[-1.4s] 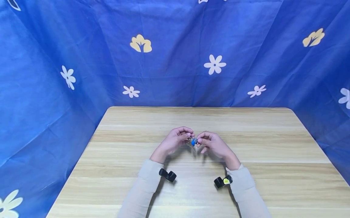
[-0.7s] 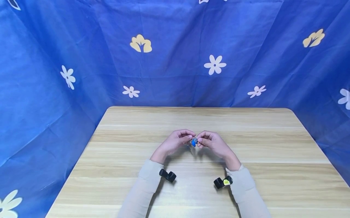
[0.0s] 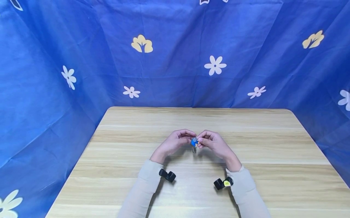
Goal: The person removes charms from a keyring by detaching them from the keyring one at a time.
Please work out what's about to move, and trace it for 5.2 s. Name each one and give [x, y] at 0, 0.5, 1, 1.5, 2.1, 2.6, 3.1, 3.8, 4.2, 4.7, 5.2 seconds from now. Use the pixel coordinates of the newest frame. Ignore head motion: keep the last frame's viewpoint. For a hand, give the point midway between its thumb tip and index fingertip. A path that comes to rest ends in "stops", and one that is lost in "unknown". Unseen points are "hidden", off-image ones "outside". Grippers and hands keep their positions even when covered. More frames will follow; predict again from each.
blue figure charm with metal ring: [195, 142] [196, 140] [200, 137] [203, 135] [205, 135] [203, 138] [202, 141] [205, 145] [203, 149] [206, 147] [206, 146]
metal keyring with gray charm: [192, 145] [192, 148] [196, 145] [194, 143] [194, 139] [193, 138] [192, 136] [193, 138] stops
left hand: [184, 138] [184, 139] [186, 144] [186, 145] [183, 139] [181, 138] [180, 136] [180, 138] [182, 139] stops
right hand: [189, 140] [191, 139] [194, 136] [197, 133] [199, 133] [196, 134] [191, 137] [190, 139] [186, 142] [189, 139] [190, 138]

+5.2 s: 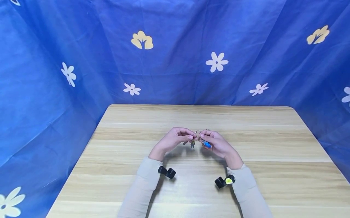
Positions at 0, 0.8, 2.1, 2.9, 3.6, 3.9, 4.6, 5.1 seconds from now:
left hand: [185, 137] [184, 138] [184, 140] [184, 140] [185, 142] [185, 143] [183, 145] [184, 146]
right hand: [191, 137] [190, 138] [193, 139] [192, 139] [193, 141] [193, 142] [193, 149] [192, 152]

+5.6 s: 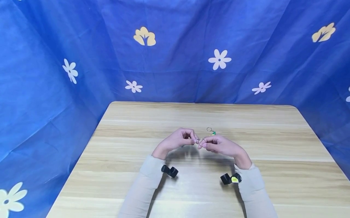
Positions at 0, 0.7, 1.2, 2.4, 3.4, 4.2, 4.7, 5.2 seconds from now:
right hand: [193, 148] [193, 148] [196, 149] [194, 143] [194, 145] [194, 145] [193, 142] [195, 140]

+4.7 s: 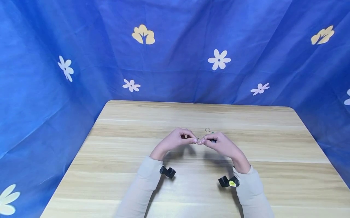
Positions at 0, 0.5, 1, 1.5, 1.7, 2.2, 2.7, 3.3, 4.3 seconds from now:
left hand: [188, 142] [188, 141] [186, 140] [186, 137] [185, 136] [187, 135] [188, 140] stops

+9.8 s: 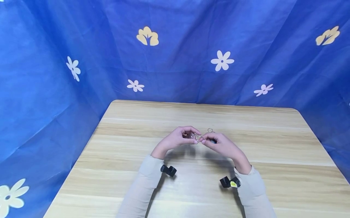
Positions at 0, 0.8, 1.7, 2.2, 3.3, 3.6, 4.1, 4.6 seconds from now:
blue figure charm with metal ring: [213, 141] [216, 141] [215, 142] [214, 149] [213, 148] [216, 151] stops

